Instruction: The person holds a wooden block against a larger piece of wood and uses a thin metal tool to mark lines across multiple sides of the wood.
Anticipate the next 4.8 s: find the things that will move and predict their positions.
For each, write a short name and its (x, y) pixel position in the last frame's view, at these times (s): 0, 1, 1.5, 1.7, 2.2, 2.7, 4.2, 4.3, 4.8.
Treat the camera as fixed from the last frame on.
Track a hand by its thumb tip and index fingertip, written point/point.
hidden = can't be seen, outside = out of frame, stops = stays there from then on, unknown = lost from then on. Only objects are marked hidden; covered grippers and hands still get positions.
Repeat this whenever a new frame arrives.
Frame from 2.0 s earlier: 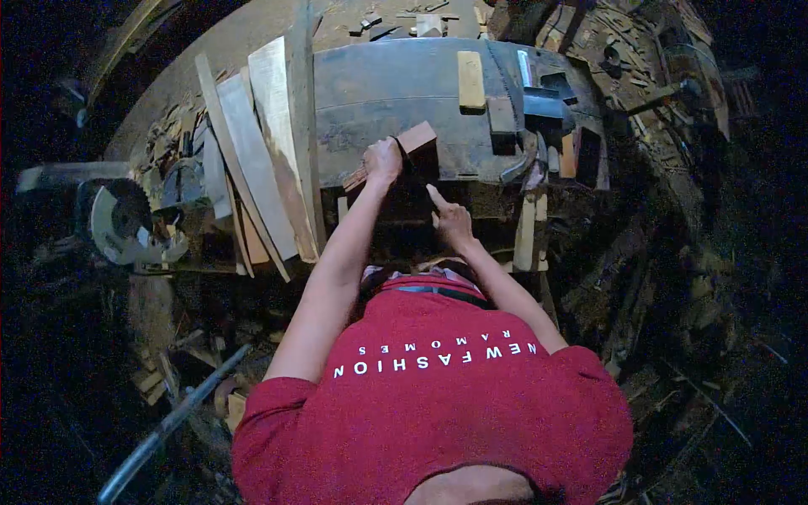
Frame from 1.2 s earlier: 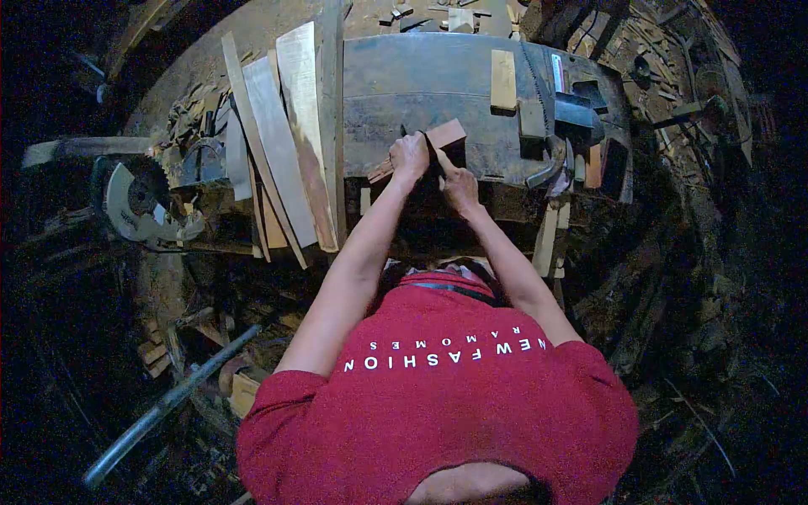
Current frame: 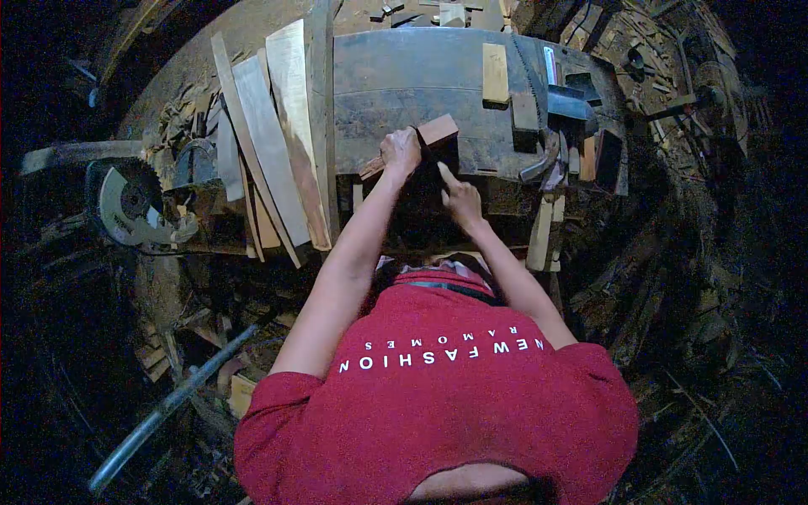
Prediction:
right hand: (443, 191)/(442, 162) (445, 191)/(442, 162) (435, 174)/(434, 146) (452, 210)/(450, 181) (452, 204)/(449, 176) (451, 203)/(447, 174) (441, 186)/(439, 160) (452, 201)/(448, 175) (450, 207)/(449, 178)

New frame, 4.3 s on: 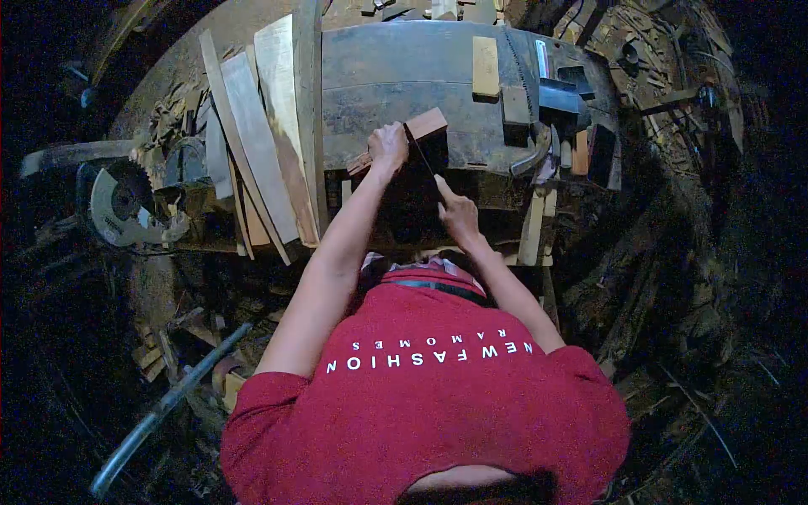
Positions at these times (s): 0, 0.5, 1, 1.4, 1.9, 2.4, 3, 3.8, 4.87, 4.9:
thin hand saw with wooden handle: (427, 162) (426, 161) (425, 158) (420, 148) (419, 147) (417, 145) (424, 162) (412, 136) (416, 143) (419, 147)
right hand: (441, 196)/(437, 169) (438, 202)/(438, 173) (437, 198)/(436, 169) (427, 176)/(427, 150) (426, 174)/(425, 147) (425, 173)/(423, 147) (436, 202)/(435, 173) (419, 162)/(418, 139) (426, 176)/(427, 149) (428, 182)/(429, 155)

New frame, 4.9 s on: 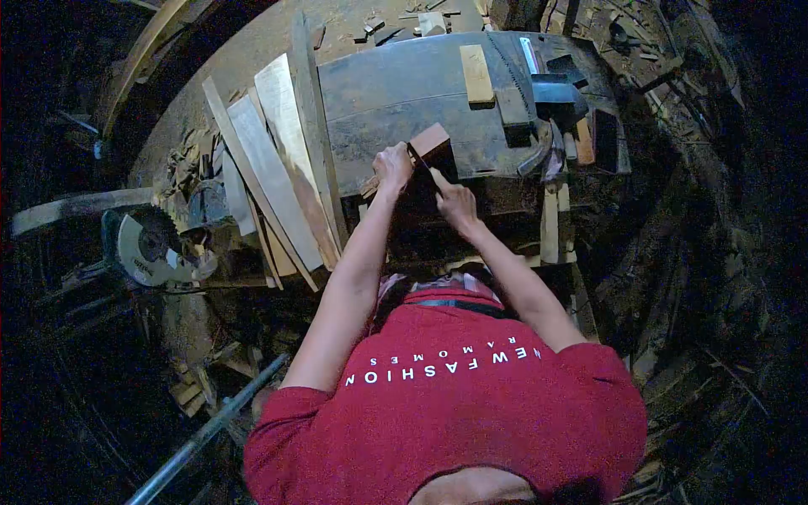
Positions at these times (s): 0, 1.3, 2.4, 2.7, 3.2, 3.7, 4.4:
thin hand saw with wooden handle: (424, 163) (422, 159) (418, 155) (432, 175) (432, 174) (435, 178) (421, 159)
right hand: (439, 195)/(435, 169) (434, 185)/(428, 158) (430, 178)/(425, 152) (450, 208)/(444, 182) (451, 211)/(445, 183) (452, 214)/(444, 187) (434, 183)/(428, 157)

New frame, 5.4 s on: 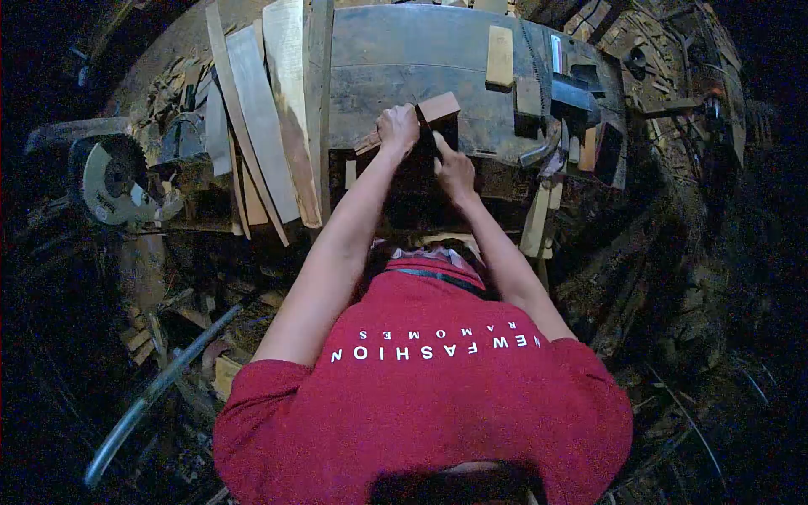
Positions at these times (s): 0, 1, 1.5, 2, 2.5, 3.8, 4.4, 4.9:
thin hand saw with wooden handle: (429, 129) (430, 132) (425, 121) (430, 132) (431, 132) (429, 130) (437, 147) (437, 144)
right hand: (437, 156)/(435, 128) (439, 163)/(438, 136) (440, 164)/(438, 137) (444, 172)/(442, 143) (443, 172)/(441, 142) (439, 163)/(438, 134) (446, 186)/(446, 154) (446, 181)/(445, 151)

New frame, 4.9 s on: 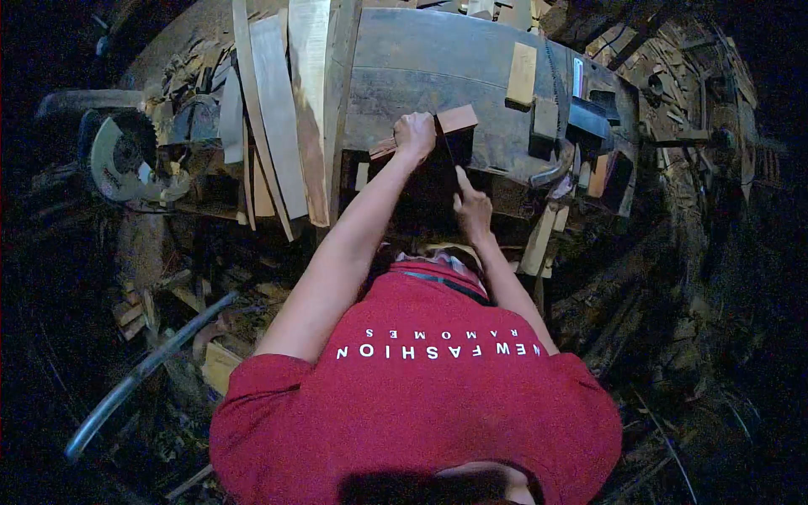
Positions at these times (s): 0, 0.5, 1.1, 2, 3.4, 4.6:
reddish wooden block: (446, 122) (445, 122) (445, 123) (436, 128) (427, 132) (428, 131)
thin hand saw with wooden handle: (452, 157) (453, 160) (452, 157) (503, 189) (514, 191) (521, 187)
left hand: (425, 126)/(423, 127) (426, 125)/(423, 127) (425, 126)/(424, 128) (426, 131)/(429, 111) (473, 182)/(492, 167) (433, 142)/(440, 118)
right hand: (457, 194)/(460, 165) (458, 201)/(460, 171) (458, 197)/(458, 167) (496, 240)/(504, 219) (508, 241)/(513, 224) (515, 233)/(522, 215)

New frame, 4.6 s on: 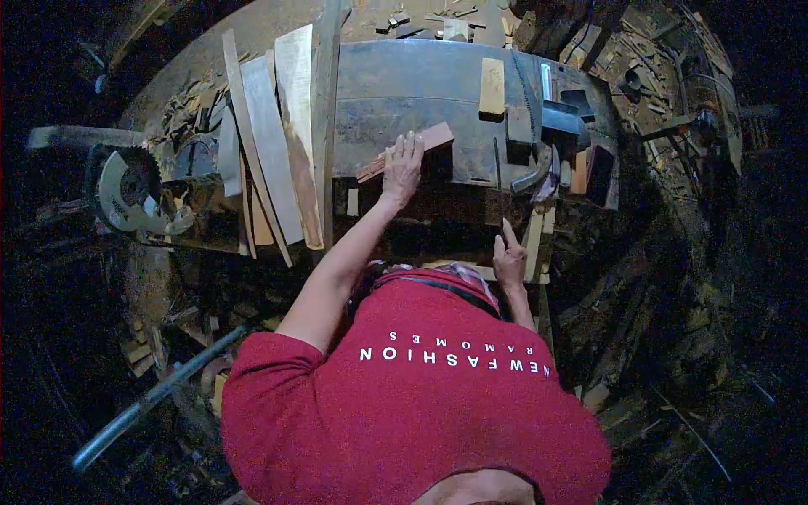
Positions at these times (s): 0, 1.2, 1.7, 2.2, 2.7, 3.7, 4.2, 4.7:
reddish wooden block: (407, 150) (413, 146) (415, 148) (416, 147) (419, 146) (426, 142) stops
thin hand saw with wooden handle: (500, 192) (508, 188) (490, 186) (476, 174) (433, 146) (432, 164) (426, 150) (422, 147)
right hand: (500, 236)/(505, 219) (503, 235)/(508, 218) (492, 228)/(498, 209) (483, 222)/(488, 200) (451, 199)/(449, 161) (446, 208)/(442, 170) (438, 186)/(434, 152) (426, 173)/(425, 152)

